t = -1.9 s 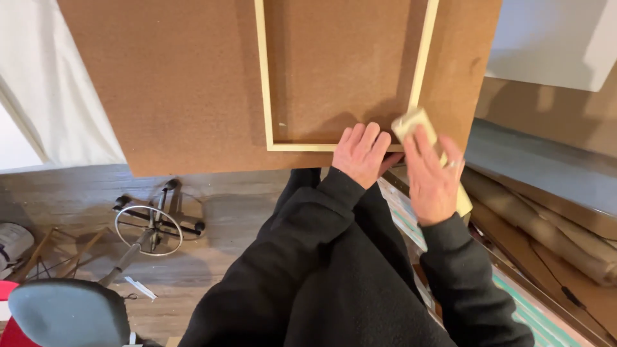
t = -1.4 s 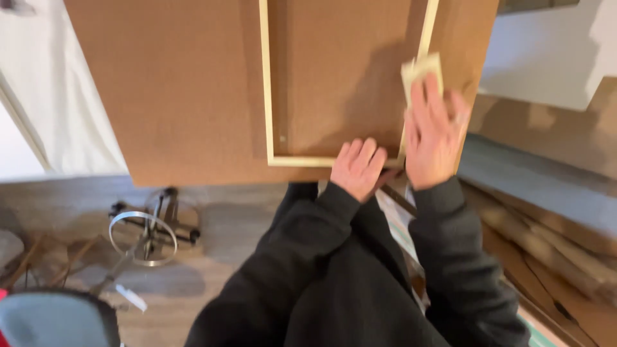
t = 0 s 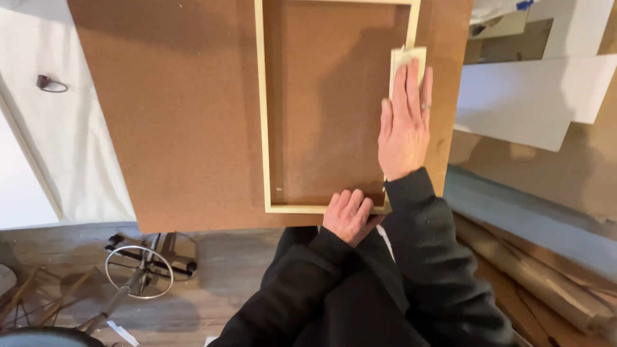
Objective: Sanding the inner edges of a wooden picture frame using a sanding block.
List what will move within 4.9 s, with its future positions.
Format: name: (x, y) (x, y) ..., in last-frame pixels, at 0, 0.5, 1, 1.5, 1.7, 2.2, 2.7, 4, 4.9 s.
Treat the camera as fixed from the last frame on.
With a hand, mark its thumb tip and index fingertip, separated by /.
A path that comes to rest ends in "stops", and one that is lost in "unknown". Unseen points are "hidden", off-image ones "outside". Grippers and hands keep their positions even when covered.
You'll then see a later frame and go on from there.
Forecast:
light wooden picture frame: (333, 109) (336, 104) (332, 107) (336, 104) (334, 106) (333, 110) (335, 113) (327, 134) (321, 144)
pale yellow sanding block: (407, 100) (418, 50) (406, 109) (417, 119) (426, 105) (422, 146) (417, 169) (418, 160) (431, 163)
right hand: (391, 86)/(405, 50) (398, 70)/(414, 32) (392, 96)/(404, 61) (402, 117)/(403, 83) (409, 109)/(404, 74) (404, 133)/(399, 102) (402, 158)/(398, 133) (402, 173)/(397, 147) (419, 178)/(421, 155)

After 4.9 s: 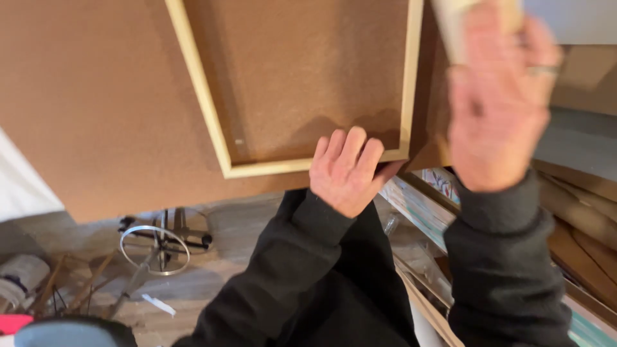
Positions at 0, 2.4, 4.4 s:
light wooden picture frame: (304, 63) (324, 16) outside
pale yellow sanding block: (487, 58) (569, 240) (586, 253)
left hand: (400, 164)/(378, 157) outside outside
right hand: (464, 92)/(471, 44) (549, 242)/(582, 223) (561, 254)/(604, 236)

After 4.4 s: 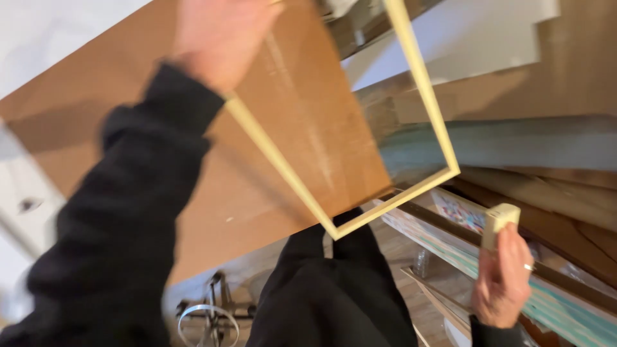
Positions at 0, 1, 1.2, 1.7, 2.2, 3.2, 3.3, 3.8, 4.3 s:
light wooden picture frame: (333, 96) (419, 207) (340, 165) (233, 130) (230, 133) (236, 137) (236, 139) (234, 135) (231, 138)
pale yellow sanding block: (497, 249) (488, 223) (491, 213) (365, 164) (357, 153) (353, 152) (344, 110) (340, 100) (341, 100)
left hand: (268, 14)/(264, 7) (264, 85)/(264, 74) (191, 108)/(190, 99) (144, 164)/(134, 160) (330, 181)/(311, 172) (328, 179)/(313, 176) (327, 179)/(315, 177) (321, 181)/(315, 178) (320, 180)/(314, 177)
right hand: (484, 252)/(503, 232) (475, 232)/(489, 211) (473, 219)/(490, 196) (359, 173)/(353, 147) (342, 151)/(324, 127) (341, 150)/(325, 129) (329, 115)/(308, 89) (329, 112)/(305, 80) (325, 109)/(304, 81)

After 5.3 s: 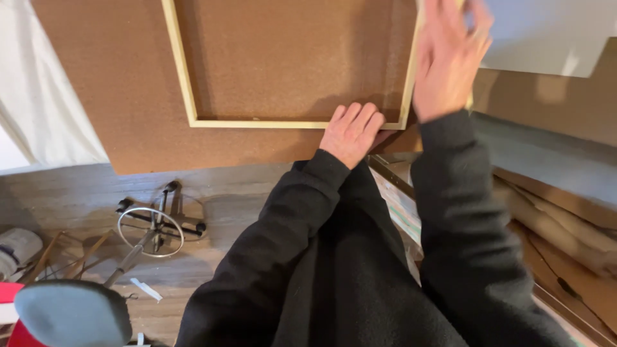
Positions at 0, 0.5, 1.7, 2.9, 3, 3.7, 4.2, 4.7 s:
pale yellow sanding block: (448, 43) (433, 59) (442, 34) (428, 131) (443, 65) (435, 82) (429, 119) (430, 108)
right hand: (428, 55)/(428, 9) (416, 79)/(418, 40) (423, 38)/outside (414, 122)/(409, 90) (430, 71)/(424, 27) (418, 93)/(415, 60) (415, 111)/(414, 78) (411, 124)/(409, 95)

